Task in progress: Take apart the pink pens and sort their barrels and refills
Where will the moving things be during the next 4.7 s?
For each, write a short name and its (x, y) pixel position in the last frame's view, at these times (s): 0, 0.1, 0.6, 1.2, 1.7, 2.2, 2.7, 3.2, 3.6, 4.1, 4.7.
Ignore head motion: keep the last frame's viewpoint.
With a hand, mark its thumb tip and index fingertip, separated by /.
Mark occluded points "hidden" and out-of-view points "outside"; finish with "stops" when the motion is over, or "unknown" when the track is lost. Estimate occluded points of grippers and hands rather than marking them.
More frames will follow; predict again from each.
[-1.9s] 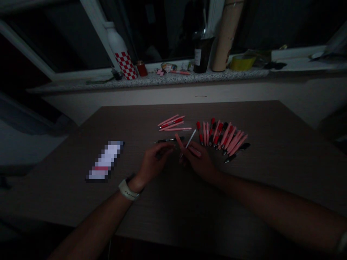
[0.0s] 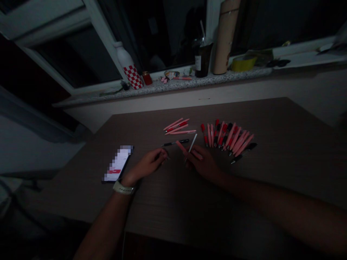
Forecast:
pink pen front barrel: (182, 148) (182, 148) (182, 148) (182, 148) (182, 148) (182, 147) (183, 147) (190, 140) stops
white pen refill: (192, 144) (193, 144) (192, 144) (193, 143) (193, 143) (193, 143) (194, 142) (200, 139) stops
pink pen rear barrel: (197, 155) (197, 155) (197, 154) (197, 154) (197, 154) (197, 154) (197, 153) (202, 148) (202, 150) stops
small pink pen tip piece: (166, 155) (168, 159) (172, 164) (172, 164) (171, 164) (165, 159) (171, 156) (190, 148) (186, 149) stops
left hand: (167, 156)/(168, 159) (168, 155)/(169, 159) (165, 161)/(166, 162) (167, 158)/(173, 160) (172, 165)/(171, 166) (164, 161)/(165, 161) (170, 155)/(170, 157) (193, 149)/(192, 145) (186, 148)/(189, 146) (187, 149)/(188, 148) (184, 147)/(185, 144)
right hand: (184, 152)/(185, 155) (184, 152)/(186, 156) (184, 153)/(185, 155) (184, 152)/(186, 155) (184, 152)/(186, 155) (185, 152)/(185, 154) (185, 151)/(186, 154) (191, 145)/(191, 147) stops

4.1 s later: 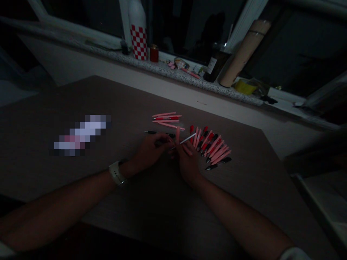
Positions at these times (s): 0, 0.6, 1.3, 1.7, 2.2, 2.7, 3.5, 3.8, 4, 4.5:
right hand: (177, 141)/(175, 145) (177, 142)/(177, 144) (178, 143)/(177, 144) (177, 143)/(177, 145) (176, 143)/(175, 147) (176, 142)/(176, 146) (173, 144)/(173, 149) (172, 145)/(169, 151) stops

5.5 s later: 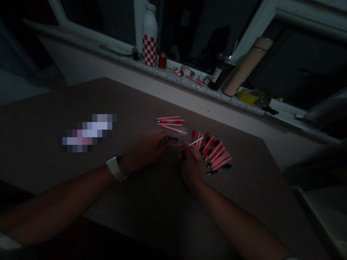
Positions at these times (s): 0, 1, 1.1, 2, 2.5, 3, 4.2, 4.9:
left hand: (169, 143)/(171, 140) (169, 146)/(172, 145) (169, 145)/(170, 144) (169, 146)/(173, 145) (169, 144)/(173, 145) (171, 145)/(173, 145) (168, 136)/(167, 136) (170, 139)/(170, 139)

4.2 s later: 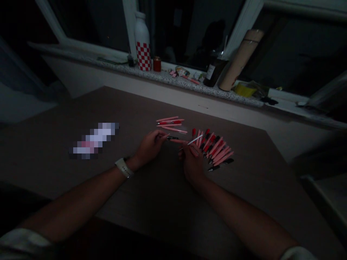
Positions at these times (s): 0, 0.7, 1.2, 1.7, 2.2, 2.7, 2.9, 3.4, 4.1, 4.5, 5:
pink pen front barrel: (177, 141) (175, 142) (174, 143) (171, 144) (172, 143) (172, 143) (172, 143) (173, 143) (171, 144) (169, 140) (172, 143)
white pen refill: (195, 140) (193, 140) (193, 140) (192, 140) (202, 142) (202, 142) (202, 142) (201, 142) (195, 142) (182, 135) (184, 143)
pink pen rear barrel: (194, 150) (191, 151) (190, 150) (189, 151) (197, 150) (198, 150) (198, 151) (197, 150) (192, 152) (195, 142) (197, 145)
left hand: (167, 136)/(167, 136) (170, 139)/(170, 139) (169, 142)/(171, 142) (173, 144)/(171, 144) (171, 142)/(169, 143) (172, 143)/(170, 143) (172, 143)/(170, 144) (172, 144)/(171, 144) (173, 145)/(170, 144) (172, 140)/(168, 140) (171, 143)/(169, 143)
right hand: (185, 142)/(182, 147) (182, 142)/(178, 144) (183, 143)/(176, 144) (182, 143)/(176, 145) (192, 140)/(188, 141) (192, 141)/(188, 141) (192, 140)/(188, 142) (191, 140)/(187, 142) (184, 142)/(176, 144) (192, 139)/(186, 139) (204, 140)/(193, 144)

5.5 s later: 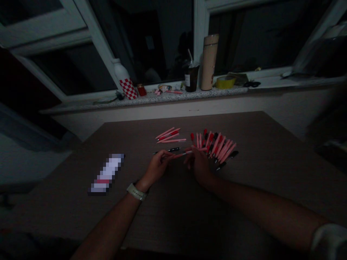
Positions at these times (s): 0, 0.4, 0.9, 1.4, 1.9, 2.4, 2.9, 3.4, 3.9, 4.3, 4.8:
pink pen rear barrel: (199, 149) (195, 152) (194, 153) (192, 153) (192, 153) (193, 153) (190, 153) (191, 154) stops
right hand: (193, 145)/(186, 151) (186, 150)/(184, 155) (183, 149)/(182, 160) (181, 151)/(179, 157) (180, 153)/(178, 161) (179, 152)/(180, 160) (178, 154)/(178, 158) (179, 154)/(178, 158) (178, 155)/(179, 162) (178, 156)/(178, 160) (178, 157)/(175, 159)

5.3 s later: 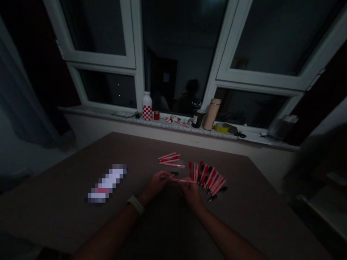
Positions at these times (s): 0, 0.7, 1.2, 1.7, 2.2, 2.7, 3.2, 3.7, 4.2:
pink pen front barrel: (175, 180) (176, 180) (177, 180) (179, 181) (178, 179) (180, 176) (182, 178) (182, 179) (180, 182)
pink pen rear barrel: (189, 181) (190, 181) (193, 182) (194, 180) (193, 179) (195, 180) (196, 177) (196, 177) (193, 176)
left hand: (173, 176)/(171, 178) (174, 177)/(171, 177) (176, 178)/(174, 178) (176, 178)/(175, 178) (176, 178)/(175, 178) (173, 173)/(173, 174) (172, 172)/(172, 173) (162, 165)/(163, 166) (168, 170)/(169, 171)
right hand: (178, 180)/(177, 184) (178, 180)/(178, 179) (182, 177)/(182, 188) (182, 176)/(180, 185) (182, 177)/(180, 182) (185, 177)/(185, 178) (186, 177)/(187, 179) (187, 177)/(188, 178) (184, 179)/(186, 181)

